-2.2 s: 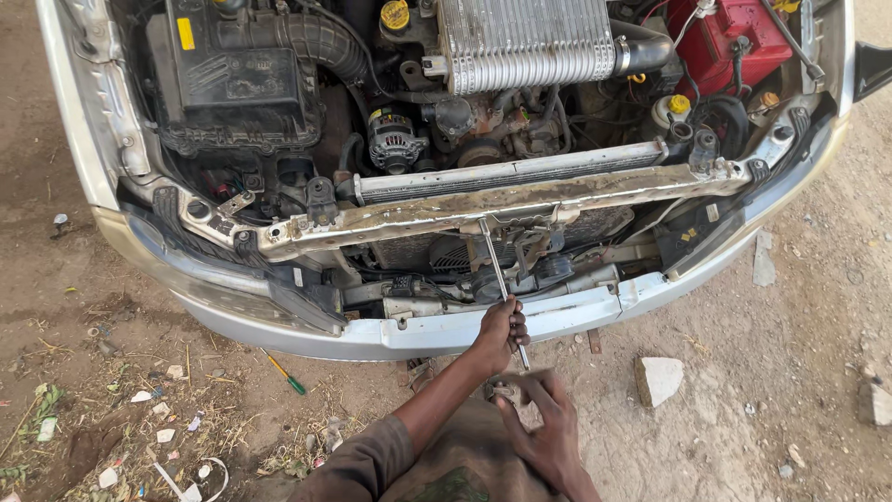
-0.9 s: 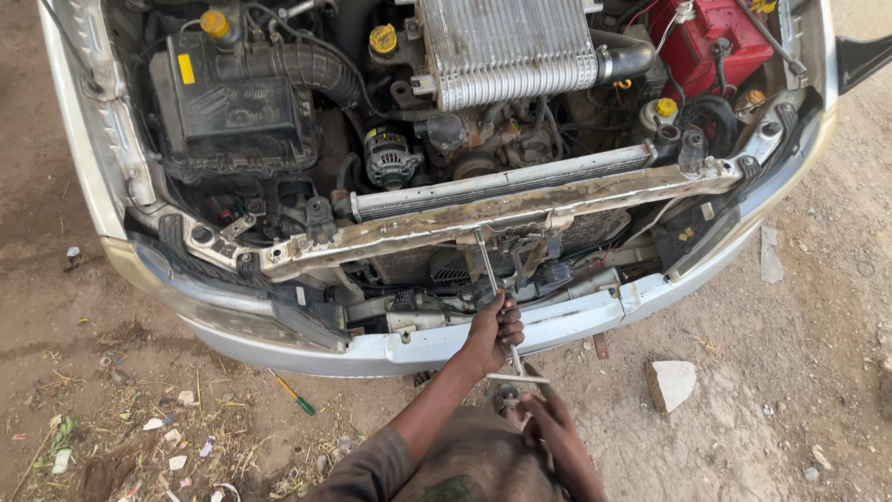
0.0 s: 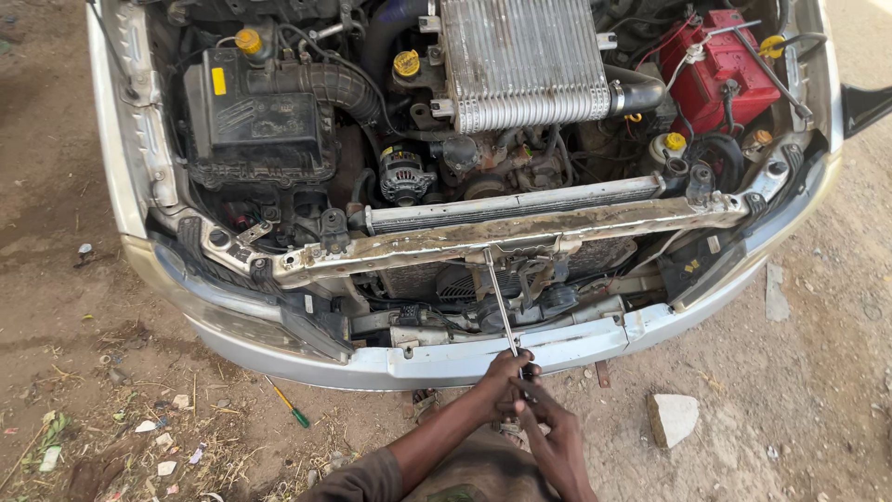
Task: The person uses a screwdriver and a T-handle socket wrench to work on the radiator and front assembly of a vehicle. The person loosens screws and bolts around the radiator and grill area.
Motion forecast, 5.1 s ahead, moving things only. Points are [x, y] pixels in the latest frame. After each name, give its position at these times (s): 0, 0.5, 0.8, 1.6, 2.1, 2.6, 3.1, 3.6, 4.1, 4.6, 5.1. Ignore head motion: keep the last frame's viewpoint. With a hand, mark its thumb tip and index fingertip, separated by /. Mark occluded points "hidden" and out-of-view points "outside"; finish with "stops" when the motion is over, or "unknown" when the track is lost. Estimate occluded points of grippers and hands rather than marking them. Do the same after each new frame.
left hand: [526, 348]/[530, 357] [517, 334]/[527, 347] [519, 332]/[524, 349] [515, 334]/[517, 350] [509, 334]/[513, 346] [503, 327]/[509, 342] [512, 348]/[518, 357] [513, 352]/[517, 361] [523, 344]/[530, 355] [520, 346]/[528, 357] [521, 335]/[529, 346]
right hand: [526, 406]/[519, 388] [553, 398]/[514, 399] [557, 399]/[519, 397] [565, 398]/[532, 385] [494, 413]/[477, 420] [533, 403]/[530, 391] [475, 429]/[464, 414] [524, 411]/[525, 393] [497, 415]/[485, 407] [518, 411]/[503, 392] [534, 404]/[540, 383]

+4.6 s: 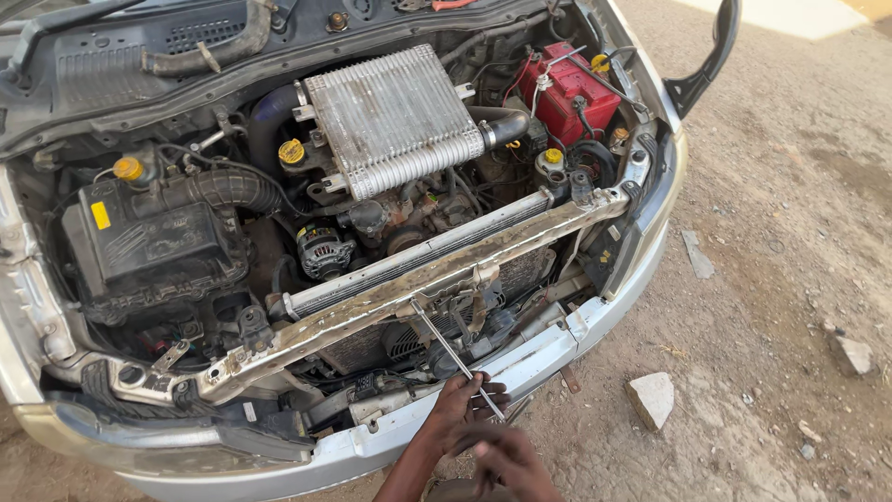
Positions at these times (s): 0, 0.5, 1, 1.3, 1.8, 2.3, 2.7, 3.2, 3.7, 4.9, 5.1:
silver T-handle socket wrench: [459, 360] [459, 359] [457, 364] [452, 365] [453, 365] [454, 360] [452, 358] [450, 361] stops
left hand: [476, 373]/[487, 380] [472, 362]/[483, 369] [469, 365]/[479, 376] [462, 363]/[473, 373] [459, 361]/[470, 370] [461, 356]/[468, 367] [457, 354]/[466, 366] [454, 358]/[463, 368] stops
right hand: [490, 436]/[472, 423] [506, 423]/[506, 401] [467, 463]/[457, 450] [516, 414]/[519, 378] [479, 448]/[469, 413] [479, 479]/[458, 455] [521, 433]/[509, 385] [508, 444]/[494, 394] [474, 476]/[458, 451] [474, 492]/[460, 449] [477, 447]/[467, 442]

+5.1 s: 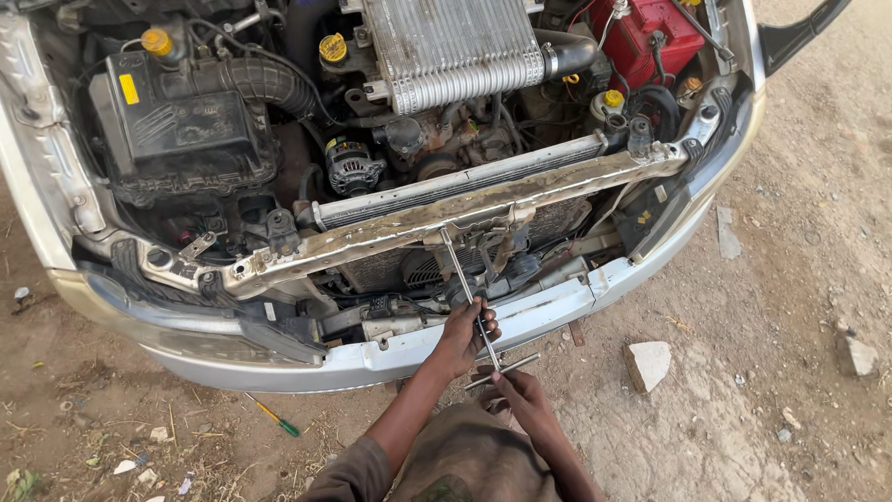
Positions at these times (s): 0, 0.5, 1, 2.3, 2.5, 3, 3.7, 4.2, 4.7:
right hand: [490, 385]/[480, 378] [515, 365]/[495, 377] [508, 373]/[498, 376] [511, 374]/[516, 333] [503, 389]/[498, 351] [500, 397]/[494, 349] [499, 399]/[501, 371] [515, 371]/[515, 357] [515, 373]/[529, 337]

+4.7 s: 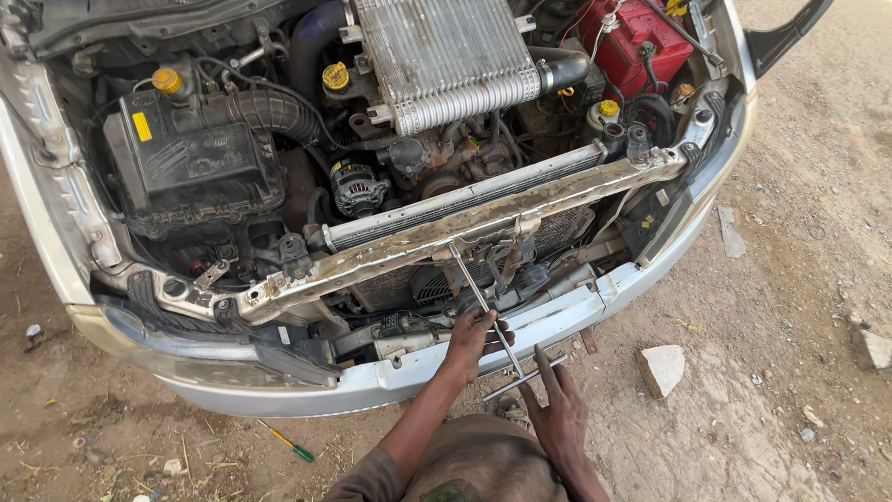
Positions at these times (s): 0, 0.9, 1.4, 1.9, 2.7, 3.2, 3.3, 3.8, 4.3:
left hand: [493, 311]/[499, 319] [500, 319]/[494, 323] [495, 312]/[507, 318] [494, 317]/[501, 322] [494, 314]/[504, 321] [494, 317]/[505, 319] [493, 317]/[504, 321] [508, 358]/[506, 328] [488, 325]/[497, 325]
right hand: [528, 385]/[540, 348] [527, 388]/[519, 361] [519, 375]/[494, 387] [526, 385]/[544, 349] [501, 377]/[516, 365] [494, 380]/[506, 375] [492, 374]/[507, 364] [497, 378]/[500, 369] [486, 376]/[491, 363]

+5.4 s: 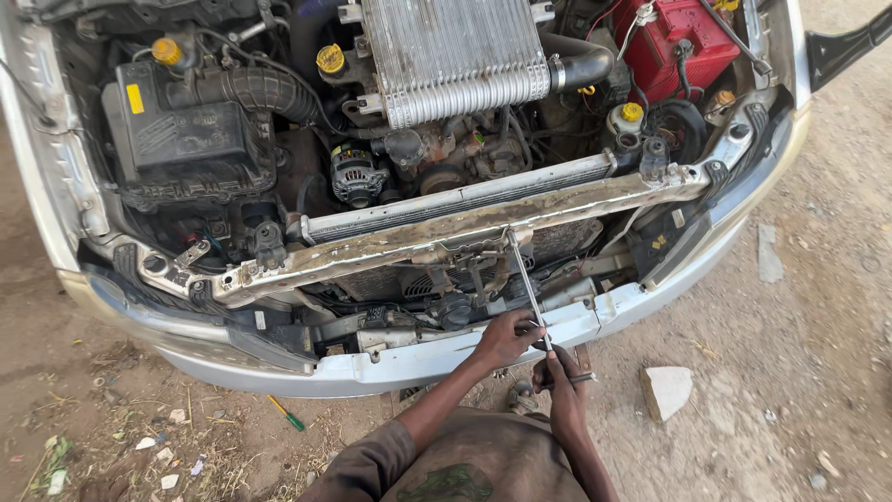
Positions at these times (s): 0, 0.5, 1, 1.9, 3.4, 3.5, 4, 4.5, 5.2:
silver T-handle socket wrench: [534, 304] [542, 300] [540, 297] [542, 300] [544, 285] [543, 289] [537, 292] stops
left hand: [545, 335]/[540, 328] [554, 331]/[543, 323] [552, 328]/[539, 323] [571, 350]/[554, 367] [572, 345]/[557, 360] [572, 345]/[555, 357] [563, 343]/[555, 363] [558, 342]/[549, 355] [559, 354]/[542, 364]
right hand: [553, 355]/[538, 348] [567, 351]/[548, 346] [566, 349]/[545, 342] [623, 333]/[594, 324] [564, 315]/[543, 302] [562, 316]/[543, 306] [554, 313]/[539, 314] stops

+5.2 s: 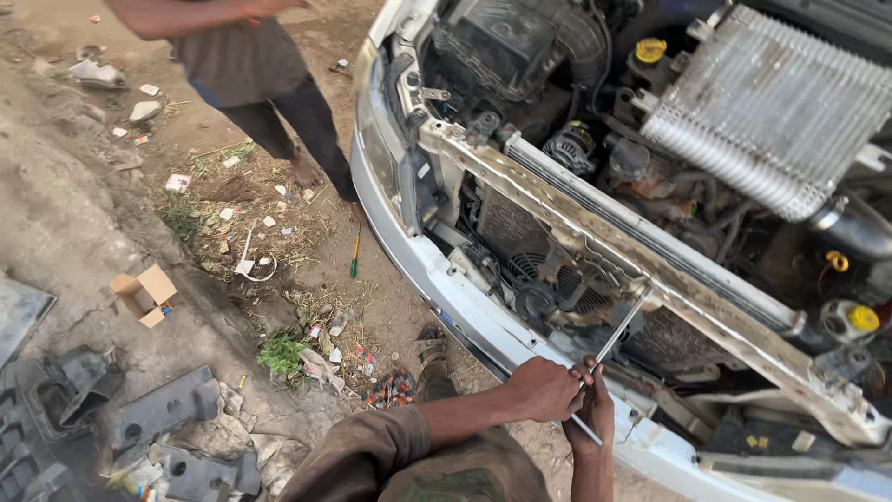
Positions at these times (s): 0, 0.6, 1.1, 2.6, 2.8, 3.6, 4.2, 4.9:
silver T-handle socket wrench: [610, 343] [524, 347] [548, 305] [595, 345] [596, 341] [606, 350] [591, 347] [603, 358]
left hand: [577, 399]/[555, 394] [464, 389]/[455, 386] [501, 378]/[496, 373] [529, 408]/[533, 402] [539, 405]/[540, 401] [569, 415]/[566, 407] [570, 392]/[592, 350] [606, 438]/[597, 378]
right hand: [600, 370]/[587, 365] [506, 354]/[492, 351] [517, 331]/[517, 312] [579, 359]/[579, 348] [579, 357]/[578, 345] [569, 368]/[564, 362] [560, 381]/[568, 373] [571, 397]/[572, 379]

